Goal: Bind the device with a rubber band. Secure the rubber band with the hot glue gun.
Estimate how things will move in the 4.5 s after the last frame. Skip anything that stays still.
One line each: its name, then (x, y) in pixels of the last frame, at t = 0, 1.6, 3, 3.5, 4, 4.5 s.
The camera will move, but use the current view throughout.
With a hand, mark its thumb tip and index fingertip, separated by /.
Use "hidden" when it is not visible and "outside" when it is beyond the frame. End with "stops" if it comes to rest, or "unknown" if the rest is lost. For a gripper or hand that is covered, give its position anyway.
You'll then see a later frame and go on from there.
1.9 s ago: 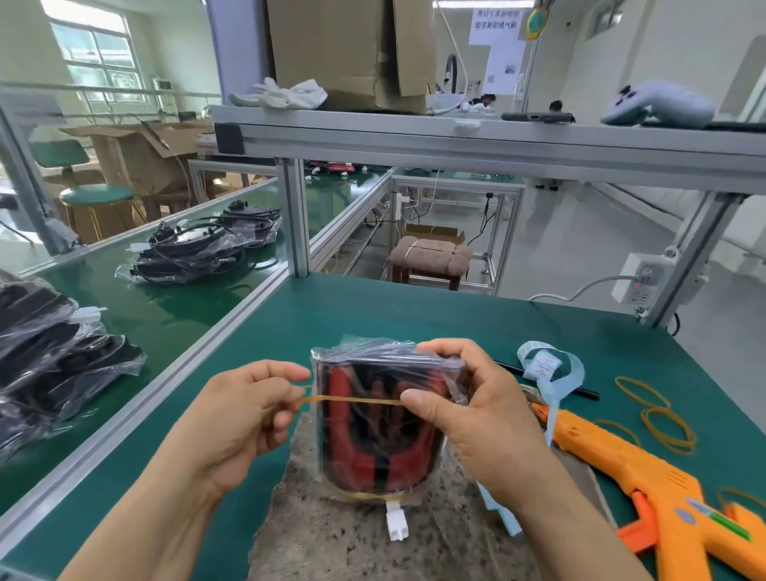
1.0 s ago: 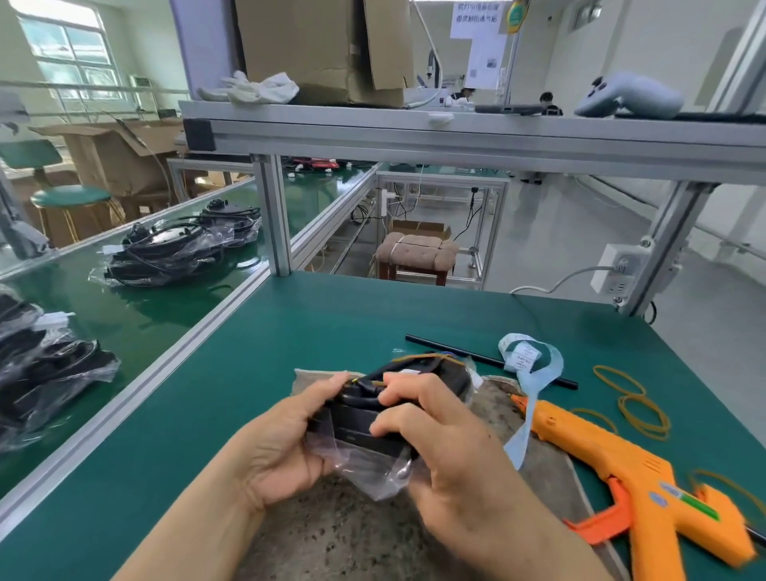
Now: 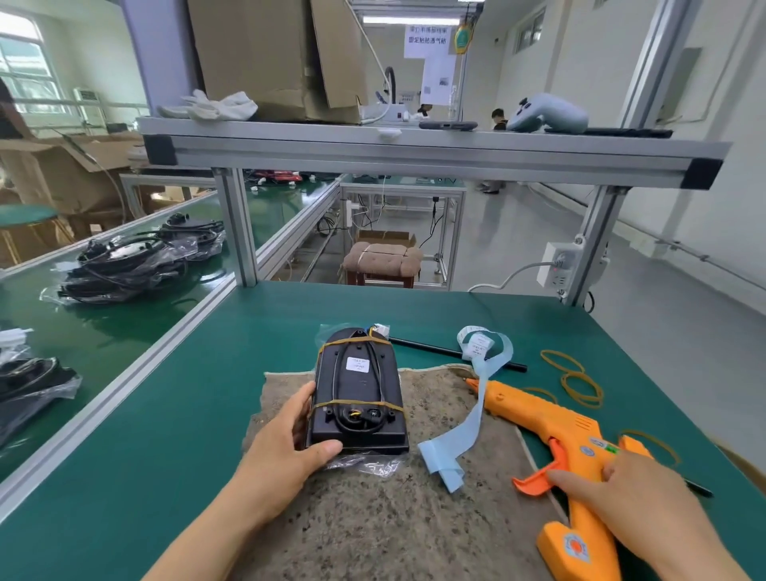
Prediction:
yellow rubber band: (358, 404) (349, 401) (336, 403) stops
orange hot glue gun: (572, 441) (491, 359) (446, 360) (453, 358) stops
right hand: (541, 458)/(616, 501) (488, 431)/(482, 409) (466, 438)/(456, 398) (468, 445)/(460, 395) (466, 453)/(459, 399) (470, 438)/(458, 392)

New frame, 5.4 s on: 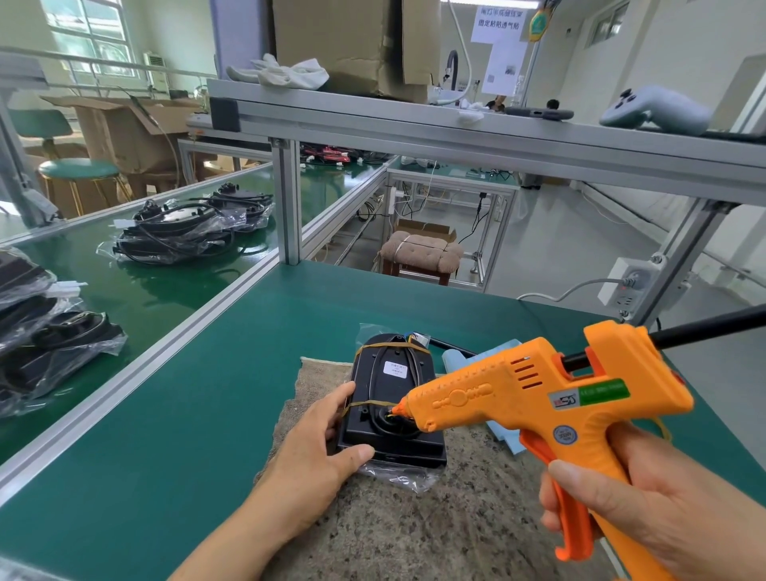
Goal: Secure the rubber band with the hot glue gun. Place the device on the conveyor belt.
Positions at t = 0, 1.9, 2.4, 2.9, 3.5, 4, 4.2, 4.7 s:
black and red device in plastic bag: (394, 405) (395, 403) (395, 403) (394, 403) (396, 399) (396, 392) (408, 388) (370, 390)
yellow rubber band: (376, 404) (393, 406) (393, 405) (394, 406) (396, 413) (390, 419) (404, 415) (376, 418)
orange hot glue gun: (554, 395) (605, 409) (642, 439) (670, 463) (670, 457) stops
left hand: (367, 451)/(356, 381) (366, 452)/(358, 382) (365, 453)/(359, 383) (366, 456)/(360, 386) (366, 470)/(357, 385) (365, 468)/(355, 380) (355, 454)/(358, 381) (342, 406)/(332, 371)
right hand: (548, 482)/(526, 429) outside/(380, 542) unknown

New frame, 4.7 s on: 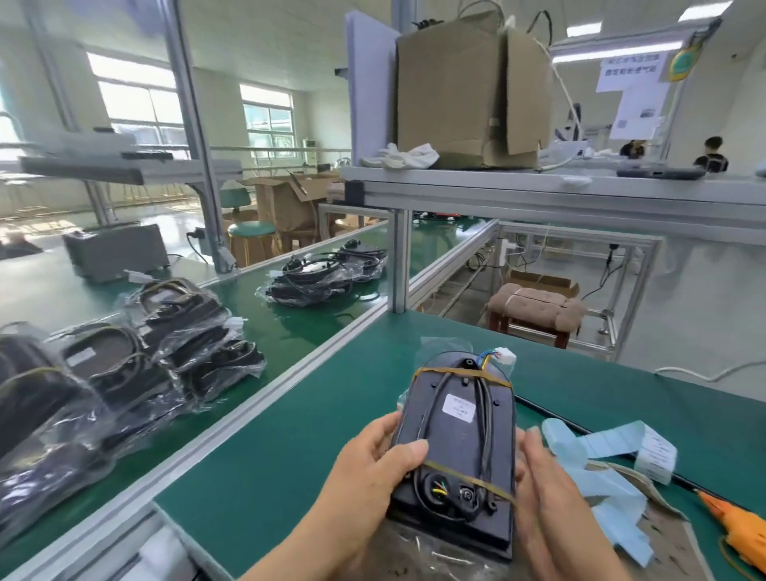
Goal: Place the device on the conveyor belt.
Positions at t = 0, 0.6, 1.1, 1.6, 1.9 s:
black and red device in plastic bag: (456, 446) (166, 303) (64, 291) (78, 307) (74, 313)
yellow rubber band: (461, 477) (175, 308) (75, 289) (89, 300) (85, 304)
left hand: (426, 455)/(420, 420) (109, 302)/(145, 310) (12, 274)/(33, 297) (35, 297)/(31, 305) (30, 303)/(26, 324)
right hand: (520, 426)/(474, 422) (516, 403)/(444, 408) (252, 288)/(230, 299) (127, 313)/(118, 294) (137, 323)/(109, 305)

